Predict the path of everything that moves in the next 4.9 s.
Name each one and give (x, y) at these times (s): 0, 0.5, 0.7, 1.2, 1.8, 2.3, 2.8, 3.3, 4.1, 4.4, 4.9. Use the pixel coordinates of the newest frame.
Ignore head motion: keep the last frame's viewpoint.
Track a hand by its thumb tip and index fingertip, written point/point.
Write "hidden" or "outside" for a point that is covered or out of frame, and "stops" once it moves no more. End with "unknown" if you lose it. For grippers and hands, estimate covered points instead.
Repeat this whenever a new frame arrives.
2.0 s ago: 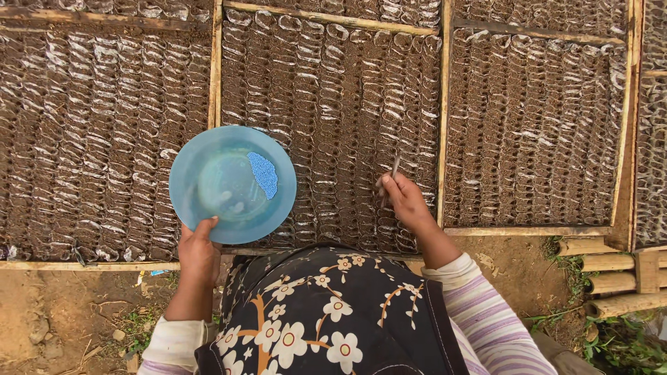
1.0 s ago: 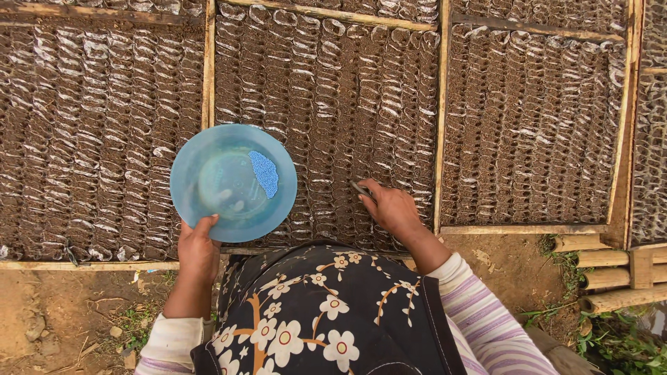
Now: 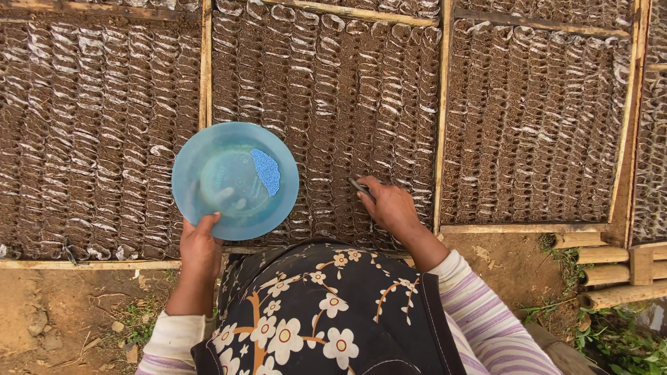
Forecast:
blue plastic plate with seeds: (236, 181) (235, 181) (236, 181) (262, 181) (283, 192) (265, 185) (250, 179) (250, 181) (274, 189) (269, 188) (260, 180)
thin gray planting stick: (362, 189) (359, 188) (359, 188) (378, 157) (308, 194) (348, 152) (354, 151) (358, 144) (299, 194) (336, 157) (357, 137)
left hand: (219, 214)/(202, 201) (218, 213)/(200, 200) (218, 212)/(201, 200) (243, 211)/(229, 196) (258, 219)/(250, 205) (244, 214)/(231, 197) (231, 210)/(217, 196) (232, 212)/(216, 196) (252, 215)/(244, 204) (247, 216)/(237, 201) (240, 211)/(227, 196)
right hand: (363, 196)/(360, 184) (361, 196)/(358, 185) (360, 195)/(359, 187) (379, 175)/(372, 168) (320, 184)/(319, 184) (337, 164)/(336, 163) (351, 160)/(356, 162) (357, 153)/(361, 155) (307, 182)/(309, 180) (327, 165)/(329, 165) (353, 146)/(359, 148)

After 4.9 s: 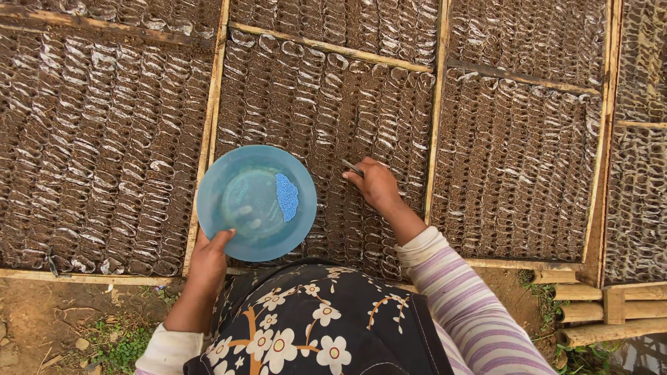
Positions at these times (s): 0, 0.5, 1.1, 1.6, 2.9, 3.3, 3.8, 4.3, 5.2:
blue plastic plate with seeds: (257, 203) (256, 202) (274, 206) (260, 204) stops
thin gray planting stick: (353, 168) (359, 157) (298, 209) (364, 149) (364, 147) (385, 137) (384, 143) (373, 147) (368, 149)
left hand: (235, 232)/(223, 216) (234, 232)/(222, 216) (250, 234)/(241, 218) (241, 229)/(230, 215) (239, 231)/(223, 213) stops
right hand: (349, 176)/(354, 178) (352, 167)/(354, 168) (309, 200)/(308, 196) (352, 162)/(355, 160) (354, 156)/(353, 153) (385, 133)/(372, 135) (396, 129)/(379, 139) (376, 141)/(368, 144) (363, 149)/(363, 149)

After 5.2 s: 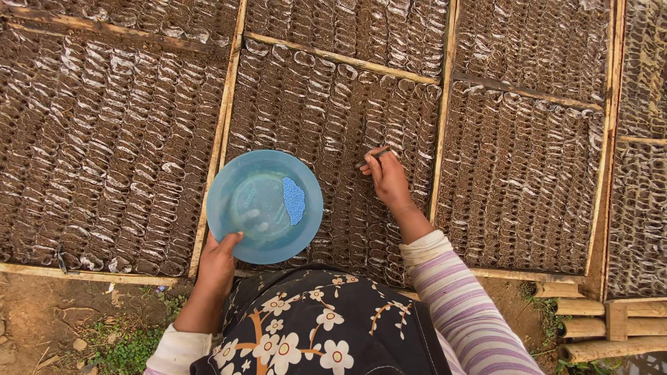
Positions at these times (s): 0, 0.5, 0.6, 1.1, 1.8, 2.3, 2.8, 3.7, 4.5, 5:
blue plastic plate with seeds: (265, 207) (279, 209) (286, 210) (289, 211) (286, 201) (291, 204) (291, 205) (279, 181) (270, 185) (272, 185)
thin gray planting stick: (374, 157) (343, 176) (314, 204) (309, 211) (371, 152) (313, 204) (319, 204) (371, 147) (370, 136) (371, 131)
left hand: (243, 234)/(230, 216) (255, 235)/(245, 219) (261, 234)/(250, 217) (260, 233)/(254, 217) (259, 222)/(253, 208) (264, 225)/(258, 209) (264, 225)/(257, 209) (254, 201)/(245, 188) (244, 211)/(236, 196) (247, 210)/(238, 198)
right hand: (370, 157)/(369, 157) (342, 179)/(338, 178) (321, 203)/(321, 198) (318, 210)/(316, 202) (361, 158)/(362, 151) (326, 199)/(323, 194) (322, 208)/(322, 199) (362, 154)/(363, 149) (362, 143)/(364, 143) (364, 137)/(366, 135)

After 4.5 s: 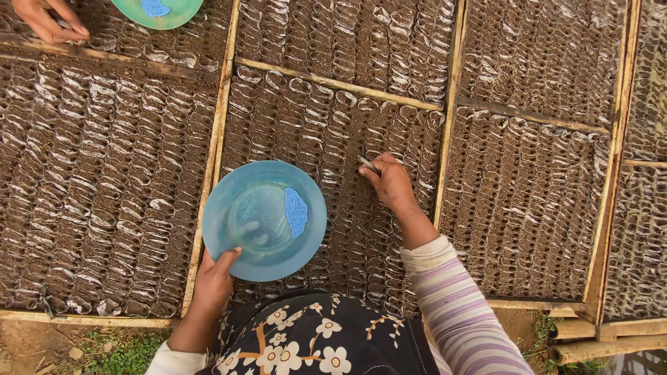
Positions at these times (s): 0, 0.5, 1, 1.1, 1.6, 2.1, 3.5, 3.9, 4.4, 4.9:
blue plastic plate with seeds: (265, 221) (267, 221) (284, 228) (289, 228) (290, 226) (290, 224) (291, 218) (298, 218) (298, 215) (293, 214)
thin gray planting stick: (370, 166) (371, 160) (308, 231) (305, 235) (349, 196) (373, 153) (374, 143) (319, 220) (370, 165) (369, 135)
left hand: (237, 252)/(229, 233) (241, 252)/(231, 234) (255, 252)/(248, 236) (259, 253)/(251, 233) (261, 251)/(254, 230) (261, 249)/(251, 229) (262, 242)/(255, 222) stops
right hand: (361, 173)/(364, 171) (364, 167)/(365, 163) (314, 235)/(310, 217) (315, 228)/(311, 219) (336, 203)/(337, 199) (364, 159)/(367, 154) (366, 149)/(366, 144) (332, 216)/(329, 210) (357, 172)/(357, 170) (367, 143)/(369, 142)

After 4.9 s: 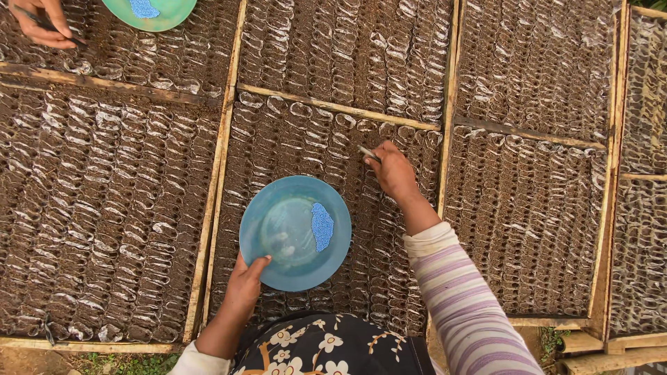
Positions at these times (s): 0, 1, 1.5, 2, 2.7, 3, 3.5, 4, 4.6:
thin gray planting stick: (369, 154) (378, 141) (381, 137) (390, 128) (403, 175) (429, 168) (391, 144) stops
right hand: (367, 162)/(369, 161) (370, 150)/(370, 148) (370, 145)/(371, 142) (381, 131)/(376, 131) (395, 171)/(422, 134) (417, 162)/(421, 152) (379, 148)/(377, 147) (374, 149)/(374, 146) (380, 153)/(372, 154)

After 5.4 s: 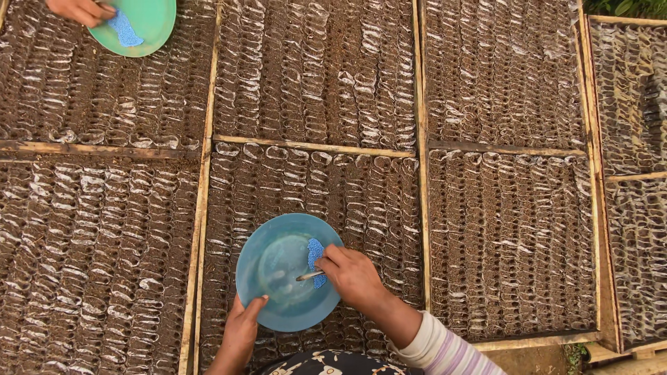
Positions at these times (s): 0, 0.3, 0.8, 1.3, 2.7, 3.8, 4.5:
blue plastic plate with seeds: (291, 273) (296, 257) (281, 251) (279, 254) (281, 257) (274, 260) (271, 261)
thin gray planting stick: (311, 275) (316, 256) (359, 166) (364, 162) (304, 247) (345, 159) (341, 158)
left hand: (263, 297)/(257, 281) (270, 280)/(263, 269) (256, 277)/(246, 265) (255, 285)/(246, 271) (255, 284)/(250, 268) (248, 289)/(244, 276) (246, 291)/(240, 275)
right hand: (325, 267)/(316, 259) (327, 252)/(322, 245) (350, 171)/(350, 167) (353, 166)/(352, 161) (317, 247)/(307, 227) (332, 165)/(333, 165) (329, 163)/(330, 163)

